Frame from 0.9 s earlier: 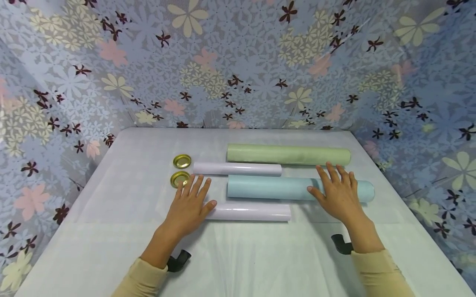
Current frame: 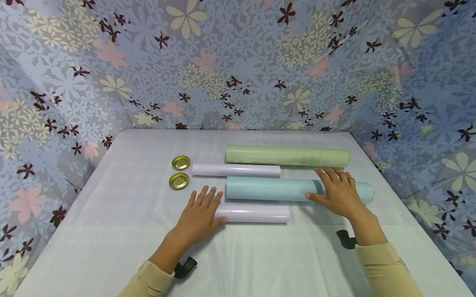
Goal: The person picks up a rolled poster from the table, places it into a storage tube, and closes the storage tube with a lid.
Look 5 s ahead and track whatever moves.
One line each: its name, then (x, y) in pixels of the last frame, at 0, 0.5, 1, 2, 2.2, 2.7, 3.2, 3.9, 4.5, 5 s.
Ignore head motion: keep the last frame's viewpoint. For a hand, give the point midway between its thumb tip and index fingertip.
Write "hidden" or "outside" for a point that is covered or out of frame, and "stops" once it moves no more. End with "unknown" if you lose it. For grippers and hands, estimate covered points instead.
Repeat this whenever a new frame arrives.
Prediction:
right hand: (316, 181) (314, 185) (314, 188) (312, 189) (313, 189) (313, 189) (313, 190) (313, 191) (315, 191) (317, 189)

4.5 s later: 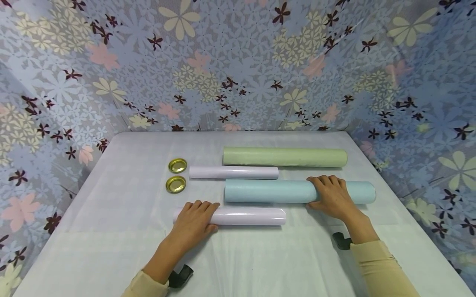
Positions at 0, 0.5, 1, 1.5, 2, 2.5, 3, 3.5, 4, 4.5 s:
white rolled poster: (230, 216) (227, 215) (221, 212) (217, 209) (209, 206) (201, 205) (193, 201) (186, 198) (180, 195) (176, 193)
light blue storage tube: (300, 192) (301, 190) (304, 188) (309, 186) (313, 183) (317, 180) (321, 179) (323, 178) (326, 178) (328, 178)
left hand: (224, 215) (221, 214) (216, 212) (212, 209) (203, 206) (196, 205) (189, 201) (182, 199) (176, 196) (173, 194)
right hand: (313, 191) (315, 190) (318, 188) (322, 186) (326, 184) (329, 181) (333, 180) (336, 179) (338, 179) (340, 180)

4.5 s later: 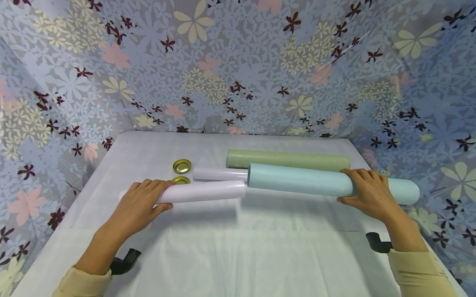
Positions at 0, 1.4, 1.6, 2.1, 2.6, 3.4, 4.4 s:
white rolled poster: (183, 193) (185, 187) (186, 187) (188, 186) (189, 185) (197, 185) (209, 184)
light blue storage tube: (332, 183) (332, 187) (331, 187) (330, 188) (330, 187) (327, 187) (320, 187)
left hand: (180, 194) (181, 189) (182, 188) (184, 187) (185, 187) (191, 187) (204, 187)
right hand: (344, 185) (346, 189) (345, 189) (344, 189) (344, 189) (340, 188) (333, 188)

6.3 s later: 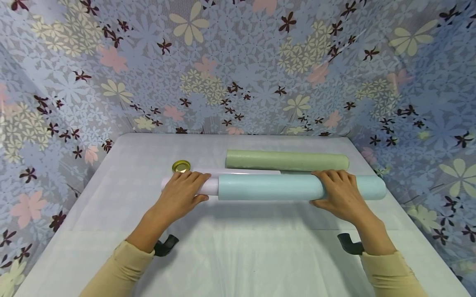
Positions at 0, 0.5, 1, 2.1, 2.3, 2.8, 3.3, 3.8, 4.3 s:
left hand: (216, 187) (221, 187) (222, 187) (217, 186) (210, 184) (195, 182) (188, 182) (186, 185) (184, 184)

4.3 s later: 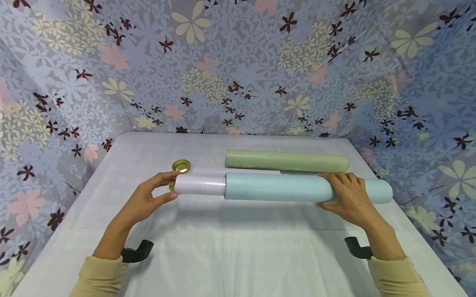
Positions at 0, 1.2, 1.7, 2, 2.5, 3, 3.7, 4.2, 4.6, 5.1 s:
white rolled poster: (206, 185) (210, 185) (214, 187) (217, 188) (220, 188) hidden hidden hidden hidden hidden
left hand: (185, 183) (201, 185) (211, 186) (217, 187) (225, 187) (229, 188) (222, 187) (196, 178) (190, 179) (190, 180)

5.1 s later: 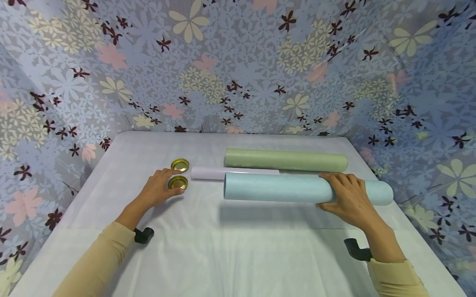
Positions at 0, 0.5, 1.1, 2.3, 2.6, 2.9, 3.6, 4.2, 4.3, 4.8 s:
gold metal lid: (178, 183) (178, 183) (177, 183) (176, 182) (175, 180) (175, 179) (173, 176) (177, 177) (178, 177) (191, 178)
left hand: (189, 180) (190, 181) (189, 182) (188, 180) (187, 179) (187, 177) (192, 173) (197, 170) (198, 171) (209, 173)

